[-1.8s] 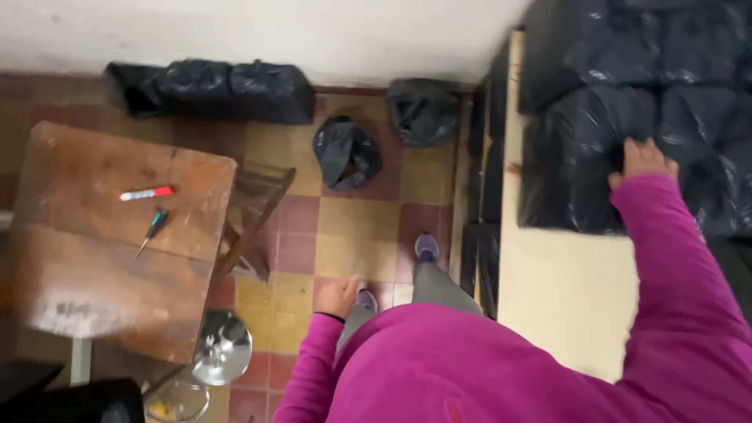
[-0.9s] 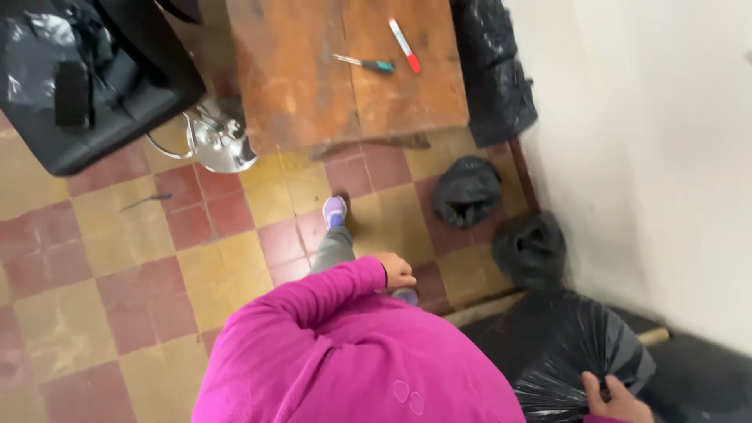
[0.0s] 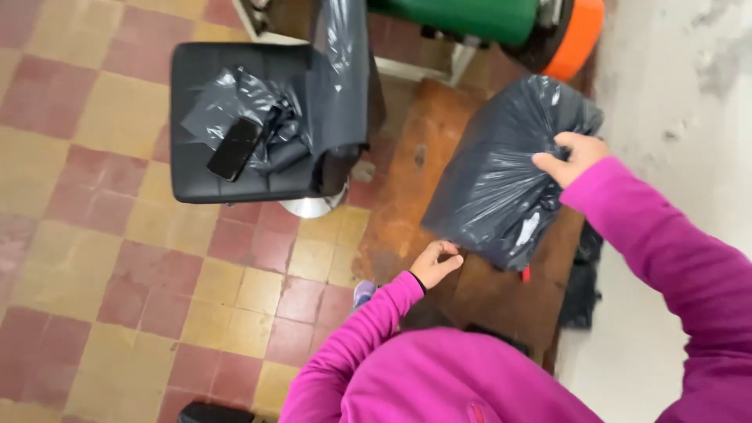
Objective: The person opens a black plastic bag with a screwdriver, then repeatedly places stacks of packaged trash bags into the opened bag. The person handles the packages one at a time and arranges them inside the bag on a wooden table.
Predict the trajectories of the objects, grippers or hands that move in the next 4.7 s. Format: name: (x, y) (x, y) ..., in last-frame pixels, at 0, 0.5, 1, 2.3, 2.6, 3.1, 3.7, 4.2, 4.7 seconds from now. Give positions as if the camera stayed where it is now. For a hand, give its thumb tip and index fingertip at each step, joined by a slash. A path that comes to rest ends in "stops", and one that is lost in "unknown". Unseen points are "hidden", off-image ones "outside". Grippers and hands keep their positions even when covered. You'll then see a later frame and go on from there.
full black plastic bag: (511, 170) (490, 136) (518, 125) (466, 152) (467, 151) (472, 152) (476, 150) (479, 150) (483, 149)
teal-handled screwdriver: (490, 256) (490, 256) hidden (540, 191) (482, 176) stops
left hand: (460, 258)/(457, 251) (448, 225)/(445, 227) (488, 153)/(490, 143) (477, 139)/(472, 137) (469, 134)/(469, 138) (470, 149)/(476, 140) (472, 150)/(477, 141) (473, 146)/(479, 138) (477, 147)/(482, 136)
right hand: (539, 154)/(556, 139) (499, 129)/(501, 111) (474, 257)/(484, 242) (533, 191)/(538, 193) (485, 188)/(476, 187) (480, 190)/(470, 190) (480, 191)/(470, 192) (481, 191)/(472, 193) (479, 180)/(471, 182)

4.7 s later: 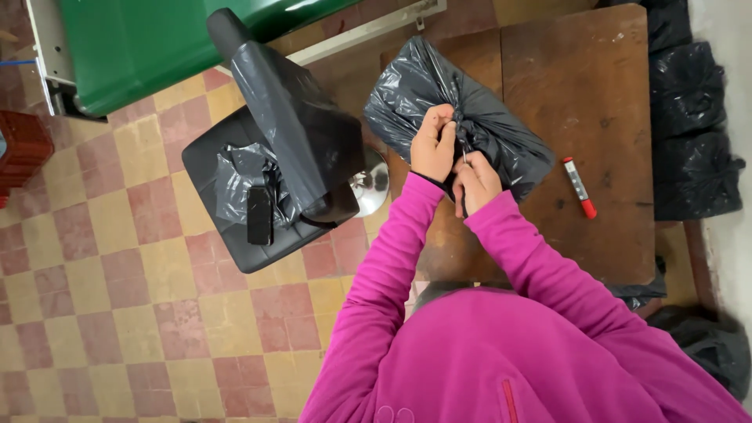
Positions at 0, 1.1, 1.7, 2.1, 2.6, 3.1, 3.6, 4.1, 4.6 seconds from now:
full black plastic bag: (459, 123) (442, 129) (444, 129) (448, 129) (445, 127) (458, 119) (456, 83) (483, 42) (481, 59)
teal-handled screwdriver: (465, 159) (506, 103) (478, 96) (485, 95) (473, 97) (544, 26) outside outside outside
left hand: (451, 125)/(451, 111) (461, 108)/(460, 107) (450, 113)/(443, 107) (452, 105)/(451, 103) (443, 131)/(432, 108) (365, 129)/(378, 159) (345, 69)/(378, 103) (418, 53)/(438, 91) (468, 60)/(444, 56)
right hand: (463, 166)/(457, 171) (489, 117)/(494, 111) (463, 120)/(471, 106) (465, 120)/(479, 108) (468, 115)/(472, 96) (523, 54)/(524, 44) outside unknown

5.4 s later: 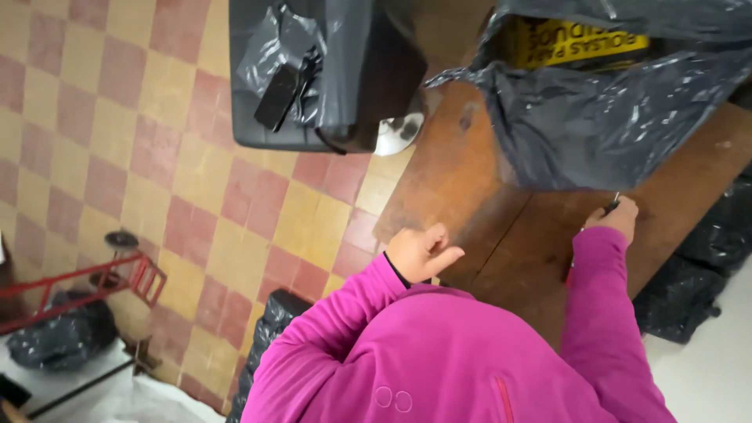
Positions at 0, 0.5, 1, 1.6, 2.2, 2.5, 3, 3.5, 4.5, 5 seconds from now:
empty black plastic bag: (350, 59) (350, 59) (350, 59) (356, 64) (227, 137) (186, 283) (239, 422) (269, 329) (265, 287) (348, 266)
left hand: (457, 253)/(443, 246) (371, 235)/(366, 254) (253, 213)/(261, 227) (234, 183)/(228, 192) (194, 178)/(186, 166) (208, 297)/(186, 285) (271, 351)/(257, 340) (300, 317)/(292, 319) (222, 351)/(222, 338) (302, 330)/(328, 294)
right hand: (603, 209)/(619, 201) (470, 234)/(467, 240) (246, 80)/(250, 76) (308, 33)/(306, 34) (220, 183)/(199, 183) (235, 368)/(228, 376) (281, 356)/(264, 355) (319, 296)/(330, 296) (333, 249)/(334, 235) (395, 270)/(415, 268)

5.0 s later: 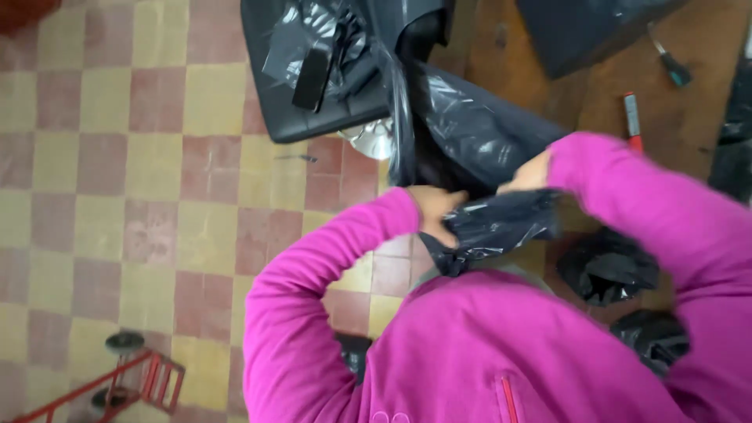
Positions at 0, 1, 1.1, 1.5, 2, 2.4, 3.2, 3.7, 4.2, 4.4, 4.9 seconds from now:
full black plastic bag: (587, 29) (587, 29) (587, 29) (587, 29) (587, 29) (587, 29) (587, 29) (587, 29) outside outside outside
empty black plastic bag: (472, 170) (576, 194) (602, 196) (574, 162) (522, 147) (533, 147) (539, 129) (540, 114) (551, 117) stops
left hand: (456, 242)/(461, 206) (422, 136)/(433, 123) (431, 134)/(453, 128) (532, 114)/(507, 132) (493, 150)/(492, 143) (487, 145)/(483, 128) (509, 147)/(510, 124) (534, 110)/(526, 75) outside (616, 17)/(592, 17) (637, 0)/outside
right hand: (504, 180)/(513, 185) (708, 236)/(707, 196) outside (615, 175)/(608, 173) (543, 154)/(539, 145) (566, 153)/(565, 126) (548, 162)/(551, 119) (580, 119)/(591, 99) outside outside (672, 11)/(665, 17)

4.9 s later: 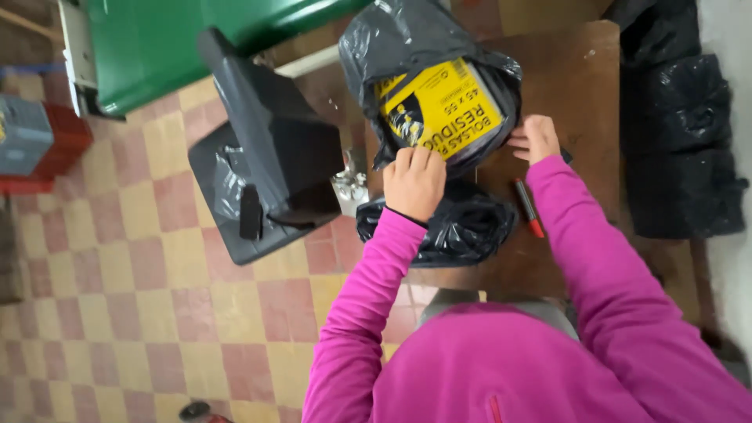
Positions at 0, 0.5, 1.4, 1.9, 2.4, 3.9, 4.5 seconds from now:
stack of yellow trash bag packs: (441, 109) (441, 109) (434, 123) (429, 125) (428, 129) (476, 254) (415, 290)
left hand: (443, 161)/(435, 159) (480, 154)/(480, 109) (484, 147)/(505, 113) (484, 141)/(501, 115) (482, 143)/(488, 126) (442, 274)/(427, 229) (355, 300)/(347, 291)
right hand: (518, 120)/(518, 121) (496, 126)/(502, 126) (461, 169)/(484, 144) (445, 179)/(468, 155) (436, 177)/(461, 159) (471, 218)/(466, 224) (427, 241)/(418, 236)

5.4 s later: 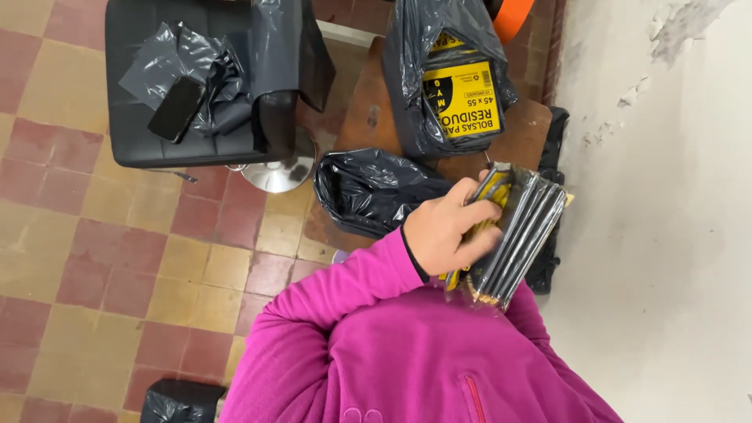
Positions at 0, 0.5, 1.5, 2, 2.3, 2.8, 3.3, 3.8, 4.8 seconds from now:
stack of yellow trash bag packs: (508, 235) (512, 234) (506, 227) (498, 224) (498, 221) (490, 215) (474, 229) (454, 230) (460, 232)
left hand: (491, 236)/(497, 213) (491, 236)/(511, 208) (484, 234)/(500, 205) (490, 235)/(500, 209) (502, 238)/(507, 217) (494, 225)/(494, 193) (472, 111)/(471, 85) (483, 135)/(502, 121) (471, 126)/(487, 115)
right hand: (505, 207)/(497, 187) (509, 202)/(501, 176) (502, 206)/(513, 183) (511, 207)/(510, 179) (504, 207)/(504, 182) (503, 213)/(478, 185) (500, 232)/(484, 209) (481, 233)/(468, 211) (485, 237)/(471, 214)

